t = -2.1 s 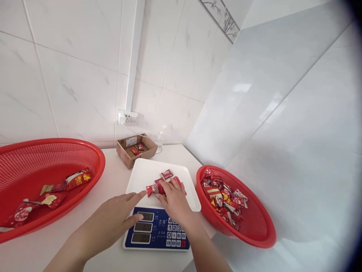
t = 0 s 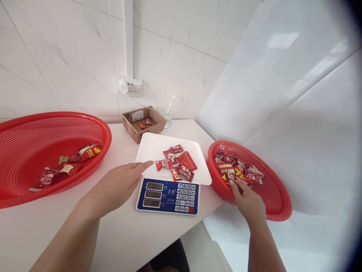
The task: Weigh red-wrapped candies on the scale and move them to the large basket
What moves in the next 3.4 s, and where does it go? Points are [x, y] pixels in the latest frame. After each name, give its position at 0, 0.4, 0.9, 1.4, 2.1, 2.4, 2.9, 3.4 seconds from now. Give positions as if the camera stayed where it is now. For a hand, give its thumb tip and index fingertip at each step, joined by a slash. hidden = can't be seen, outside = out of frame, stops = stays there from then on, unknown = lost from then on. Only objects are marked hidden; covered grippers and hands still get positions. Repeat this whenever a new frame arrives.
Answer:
red candy packet with white lettering: [163, 164] [163, 164] [163, 164] [163, 164] [159, 159] [141, 151] [140, 154] [144, 154]
left hand: [142, 173]/[152, 162] [142, 167]/[152, 159] [148, 169]/[154, 160] [157, 175]/[162, 174] [161, 172]/[161, 165] [143, 155]/[137, 154] [143, 156]/[141, 152] [149, 159]/[145, 149]

